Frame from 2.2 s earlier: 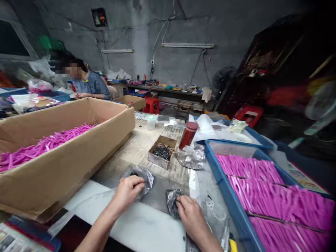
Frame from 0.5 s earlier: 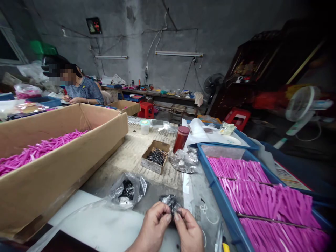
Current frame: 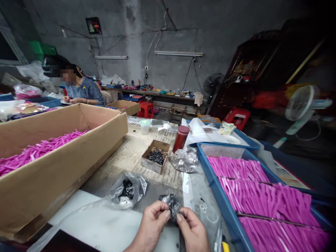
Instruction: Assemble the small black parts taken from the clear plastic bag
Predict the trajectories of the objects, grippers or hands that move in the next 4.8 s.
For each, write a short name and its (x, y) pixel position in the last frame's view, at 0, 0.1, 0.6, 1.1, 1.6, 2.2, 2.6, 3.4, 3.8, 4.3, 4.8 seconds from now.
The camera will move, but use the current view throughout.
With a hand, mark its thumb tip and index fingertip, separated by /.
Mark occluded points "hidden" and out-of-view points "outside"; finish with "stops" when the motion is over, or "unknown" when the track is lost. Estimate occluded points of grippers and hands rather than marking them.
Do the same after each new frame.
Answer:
small black plastic part: (174, 213) (174, 214) (174, 215) (173, 217) (172, 215) (154, 165) hidden hidden hidden hidden hidden
left hand: (173, 212)/(171, 215) (173, 212)/(171, 215) (174, 214)/(173, 219) (173, 216)/(173, 224) (172, 216)/(172, 224) (155, 166)/(156, 172) (138, 171)/(140, 177) (127, 190)/(130, 195) (126, 191)/(129, 195) (129, 189)/(131, 194) (133, 192)/(132, 194)
right hand: (176, 214)/(174, 214) (177, 214)/(175, 215) (176, 216)/(175, 217) (175, 216)/(174, 220) (174, 215)/(173, 221) (175, 212)/(170, 208) unknown

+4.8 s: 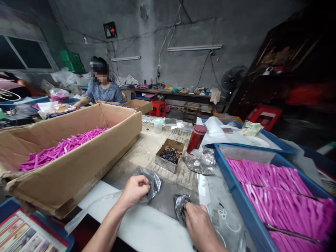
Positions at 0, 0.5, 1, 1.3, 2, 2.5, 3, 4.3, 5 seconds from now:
small black plastic part: hidden hidden hidden (185, 212) (185, 214) (185, 218) (186, 221) (185, 222) (184, 217)
left hand: (149, 187)/(148, 189) (154, 191)/(154, 192) (171, 211)/(173, 215) (178, 220)/(182, 224) (177, 220)/(181, 223) (177, 221)/(182, 224) (175, 224)/(181, 229) (180, 226)/(184, 231) (178, 220)/(181, 224)
right hand: (190, 212)/(184, 215) (191, 214)/(181, 209) (193, 215)/(183, 208) (188, 215)/(184, 211) (185, 219)/(183, 213) (188, 223)/(184, 217) (189, 228)/(185, 223) (187, 226)/(188, 221) (187, 219)/(185, 209)

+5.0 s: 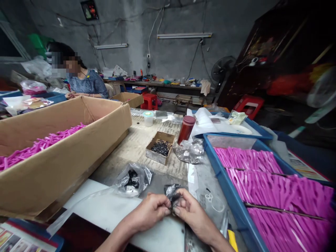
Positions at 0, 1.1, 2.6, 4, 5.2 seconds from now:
left hand: (166, 210)/(169, 214) (131, 183)/(135, 186) (134, 184)/(136, 187) (131, 181)/(133, 183) (177, 201)/(175, 204)
right hand: (174, 208)/(174, 199) (178, 200)/(172, 200) (175, 199)/(172, 202) (178, 198)/(175, 200) (183, 199)/(182, 202)

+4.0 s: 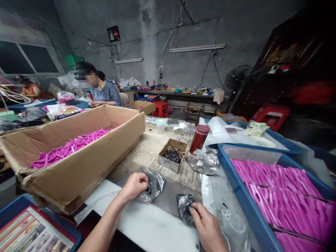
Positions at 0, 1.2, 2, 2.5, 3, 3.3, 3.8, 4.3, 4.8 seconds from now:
small black plastic part: hidden (190, 207) (194, 210) (194, 212) (193, 213) (194, 213) (194, 212) (172, 157) hidden
left hand: (145, 184)/(147, 186) (193, 209)/(190, 212) (194, 210)/(192, 213) (195, 212)/(192, 214) (194, 213)/(190, 217) (196, 215)/(192, 219) (196, 215)/(193, 219) (172, 157)/(174, 161) (153, 171)/(155, 176)
right hand: (192, 208)/(188, 210) (199, 208)/(197, 212) (197, 215)/(196, 211) (197, 214)/(197, 212) (196, 214)/(198, 212) (197, 215)/(199, 213) (196, 212)/(198, 208) (198, 209)/(198, 204) (201, 212)/(199, 208)

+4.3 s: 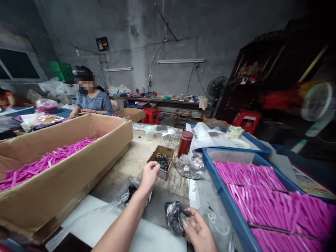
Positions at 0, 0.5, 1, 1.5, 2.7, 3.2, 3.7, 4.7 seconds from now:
small black plastic part: hidden hidden hidden hidden (175, 218) (176, 219) (167, 211) (167, 217)
left hand: (159, 165)/(161, 169) (140, 181)/(142, 186) (136, 199)/(138, 202) (133, 195)/(136, 199) (173, 218)/(174, 227) (174, 222)/(176, 231) (165, 211)/(166, 219) (165, 217)/(166, 224)
right hand: (183, 217)/(184, 212) (186, 220)/(185, 215) (182, 223)/(181, 218) (182, 224)/(181, 221) (176, 220)/(174, 225) (177, 218)/(176, 221) (186, 212)/(182, 214) (180, 216)/(176, 221)

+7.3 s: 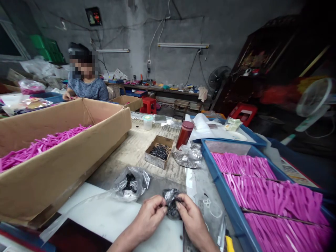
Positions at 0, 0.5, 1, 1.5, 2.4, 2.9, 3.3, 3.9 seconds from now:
small black plastic part: (166, 206) (168, 205) (172, 208) (173, 210) stops
left hand: (165, 208)/(165, 214) (168, 208)/(167, 214) (171, 211)/(170, 217) (171, 213)/(171, 220) (169, 215)/(171, 222) (171, 216)/(170, 224) (170, 217)/(171, 224) (170, 217)/(172, 226)
right hand: (177, 203)/(173, 201) (178, 208)/(172, 202) (179, 212)/(175, 205) (176, 216)/(174, 210) (177, 217)/(173, 213) (177, 218)/(174, 217) (177, 219)/(174, 218) (175, 218)/(173, 213)

